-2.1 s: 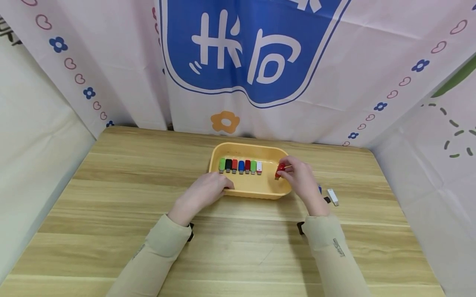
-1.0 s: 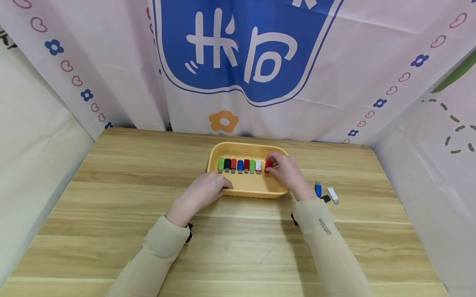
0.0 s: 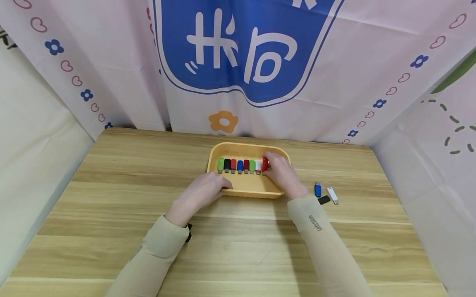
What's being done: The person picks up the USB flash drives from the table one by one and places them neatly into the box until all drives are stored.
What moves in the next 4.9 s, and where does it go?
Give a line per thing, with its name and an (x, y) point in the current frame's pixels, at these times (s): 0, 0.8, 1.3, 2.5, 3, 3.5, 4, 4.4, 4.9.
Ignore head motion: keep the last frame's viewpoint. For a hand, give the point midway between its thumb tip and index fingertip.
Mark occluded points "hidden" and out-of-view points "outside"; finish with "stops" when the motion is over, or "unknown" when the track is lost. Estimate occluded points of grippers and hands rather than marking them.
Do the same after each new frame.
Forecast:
right hand: (256, 164) (257, 165) (256, 165) (256, 168) (256, 164) (258, 168) (288, 167) (311, 183) (316, 198)

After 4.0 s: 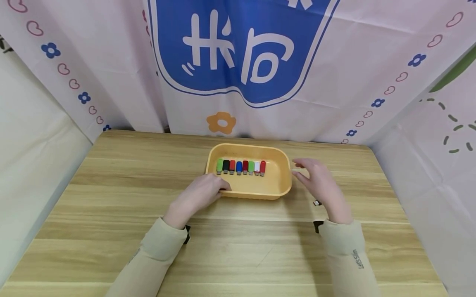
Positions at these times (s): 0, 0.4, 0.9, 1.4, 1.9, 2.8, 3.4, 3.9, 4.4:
black USB flash drive: (318, 202) (318, 202) (321, 200) (321, 200) (321, 202) (318, 194) (314, 185) (312, 176) (299, 170)
right hand: (286, 167) (309, 183) (315, 198) (313, 202) (313, 203) (310, 194) (306, 185) (304, 175) (292, 169)

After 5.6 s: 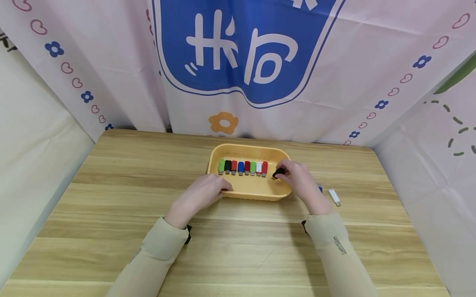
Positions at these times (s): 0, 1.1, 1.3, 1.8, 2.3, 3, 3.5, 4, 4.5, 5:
black USB flash drive: (279, 172) (273, 170) stops

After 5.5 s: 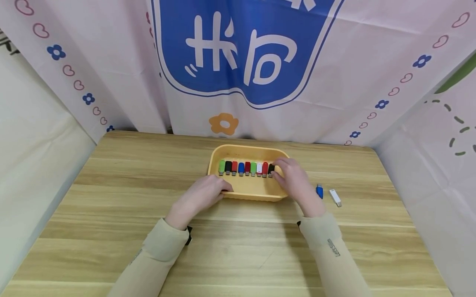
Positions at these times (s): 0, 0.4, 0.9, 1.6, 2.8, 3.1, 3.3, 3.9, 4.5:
blue USB flash drive: (320, 191) (320, 191) (320, 191) (319, 193) (314, 189) (314, 181) (311, 179) (296, 177) (284, 179)
right hand: (266, 168) (284, 170) (310, 181) (309, 191) (306, 189) (305, 179) (300, 178) (286, 177) (276, 179)

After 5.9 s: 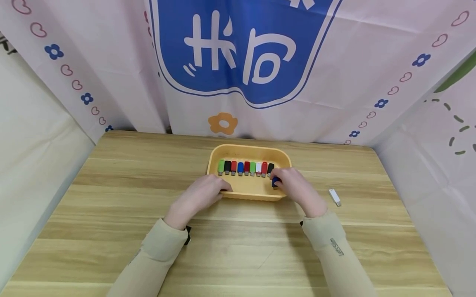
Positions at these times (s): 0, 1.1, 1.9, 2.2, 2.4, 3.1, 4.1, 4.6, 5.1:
right hand: (265, 180) (269, 183) (273, 181) (273, 180) (272, 179) (268, 179) (304, 178) (319, 184) (321, 191)

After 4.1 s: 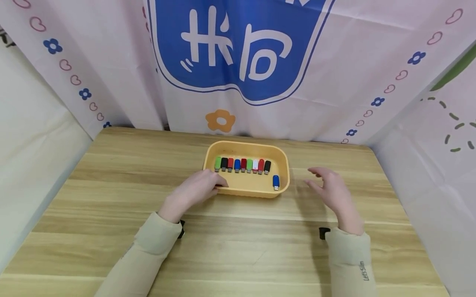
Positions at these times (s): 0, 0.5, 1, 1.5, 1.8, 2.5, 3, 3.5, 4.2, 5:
white USB flash drive: (331, 194) (331, 194) (329, 192) (326, 193) (323, 193) (321, 191) (319, 180) (310, 174) (283, 174) (271, 179)
right hand: (300, 175) (315, 182) (317, 189) (317, 191) (313, 193) (311, 190) (309, 174) (301, 169) (274, 170) (263, 177)

